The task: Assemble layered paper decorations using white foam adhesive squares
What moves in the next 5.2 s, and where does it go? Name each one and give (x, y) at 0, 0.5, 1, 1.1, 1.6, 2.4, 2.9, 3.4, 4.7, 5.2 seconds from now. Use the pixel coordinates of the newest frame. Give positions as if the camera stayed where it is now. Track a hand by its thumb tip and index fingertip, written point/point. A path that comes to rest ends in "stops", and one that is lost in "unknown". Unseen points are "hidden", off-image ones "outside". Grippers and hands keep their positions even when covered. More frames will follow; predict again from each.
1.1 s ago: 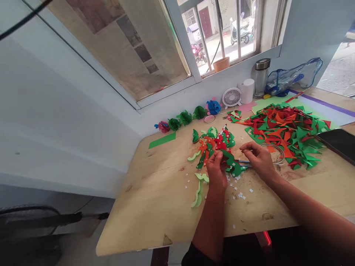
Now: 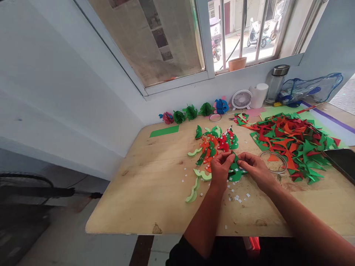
layered green paper decoration: (235, 166) (237, 161) (236, 158) (236, 158) (238, 157) (238, 158) (236, 158) (233, 158) (236, 155) (236, 155)
left hand: (234, 155)/(233, 156) (231, 153)/(234, 153) (235, 158)/(233, 154) (235, 158)/(233, 155) (237, 160)/(234, 152) (237, 162)/(235, 157) (237, 160)/(233, 157) (232, 156)/(229, 157) (234, 159)/(234, 159) (234, 159)/(234, 159)
right hand: (237, 161)/(237, 164) (238, 158)/(240, 160) (238, 157)/(238, 158) (238, 158)/(239, 161) (238, 159)/(239, 161) (239, 161)/(238, 163) (237, 162)/(238, 164) (240, 157)/(240, 155) (236, 160)/(238, 163) (237, 160)/(238, 163)

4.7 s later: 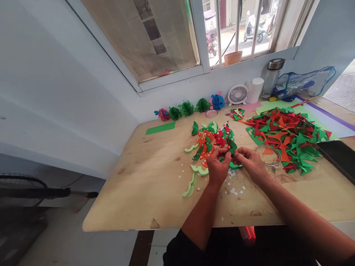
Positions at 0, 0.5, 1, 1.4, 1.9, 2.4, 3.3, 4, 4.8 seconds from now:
left hand: (230, 153)/(230, 153) (230, 153)/(230, 153) (229, 153)/(229, 152) (229, 154)/(230, 152) (229, 153)/(229, 151) (224, 149)/(222, 150) (232, 152)/(230, 153) (231, 152)/(230, 153) (229, 150)/(227, 151)

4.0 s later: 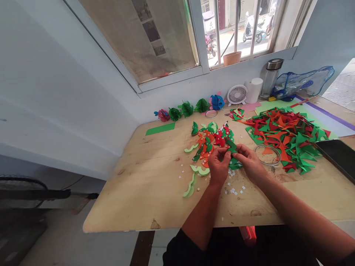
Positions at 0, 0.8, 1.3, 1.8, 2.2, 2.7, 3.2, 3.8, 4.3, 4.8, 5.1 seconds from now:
layered green paper decoration: (231, 147) (229, 147) (236, 143) (233, 141) (237, 140) (239, 139) (237, 140) stops
right hand: (232, 155)/(231, 151) (232, 154)/(233, 151) (239, 147)/(241, 146) (238, 148)/(235, 146) (235, 151)/(235, 148) (234, 151)/(233, 148) (233, 153)/(231, 151) (231, 155)/(233, 157) stops

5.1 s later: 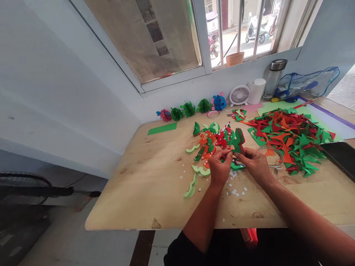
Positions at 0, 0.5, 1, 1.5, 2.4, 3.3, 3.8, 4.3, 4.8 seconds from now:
layered green paper decoration: (238, 141) (237, 141) (238, 141) (241, 140) (242, 141) (229, 155) (230, 152) (236, 158) (236, 157)
left hand: (231, 154)/(233, 152) (230, 154)/(233, 152) (231, 154)/(232, 151) (227, 152)/(229, 152) (226, 150)/(227, 153) (227, 149)/(225, 149) (228, 150)/(227, 150) (237, 155)/(234, 154) (236, 154)/(234, 155)
right hand: (234, 155)/(234, 158) (234, 155)/(233, 157) (234, 155)/(234, 158) (236, 152)/(235, 153) (237, 152)/(236, 153) (229, 161)/(229, 162) (235, 152)/(233, 154) (238, 151)/(235, 153) (236, 154)/(235, 155)

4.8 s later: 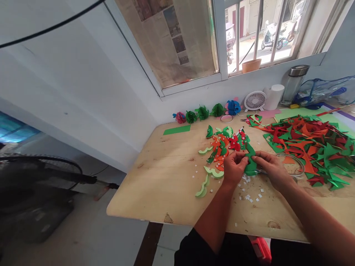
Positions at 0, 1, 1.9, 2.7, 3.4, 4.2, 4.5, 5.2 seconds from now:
wavy green paper piece: (212, 157) (216, 150) (231, 153) (246, 160) (247, 160) (246, 160) (247, 160) (249, 160)
left hand: (250, 158)/(248, 158) (218, 150)/(221, 150) (230, 150)/(227, 151) (248, 158)/(245, 158) (246, 158)/(244, 160) (246, 157)/(243, 159) (245, 156)/(242, 157) (249, 157)/(247, 153)

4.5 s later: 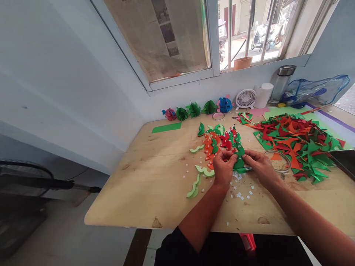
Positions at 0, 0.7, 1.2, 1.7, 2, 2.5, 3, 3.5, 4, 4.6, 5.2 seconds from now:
left hand: (237, 155)/(234, 156) (241, 155)/(239, 151) (244, 158)/(240, 154) (242, 161)/(239, 155) (240, 160)/(238, 155) (239, 159)/(239, 155) (241, 156)/(238, 157) (241, 158)/(236, 160) (241, 157)/(237, 159) (240, 155)/(236, 158) (239, 155)/(235, 158)

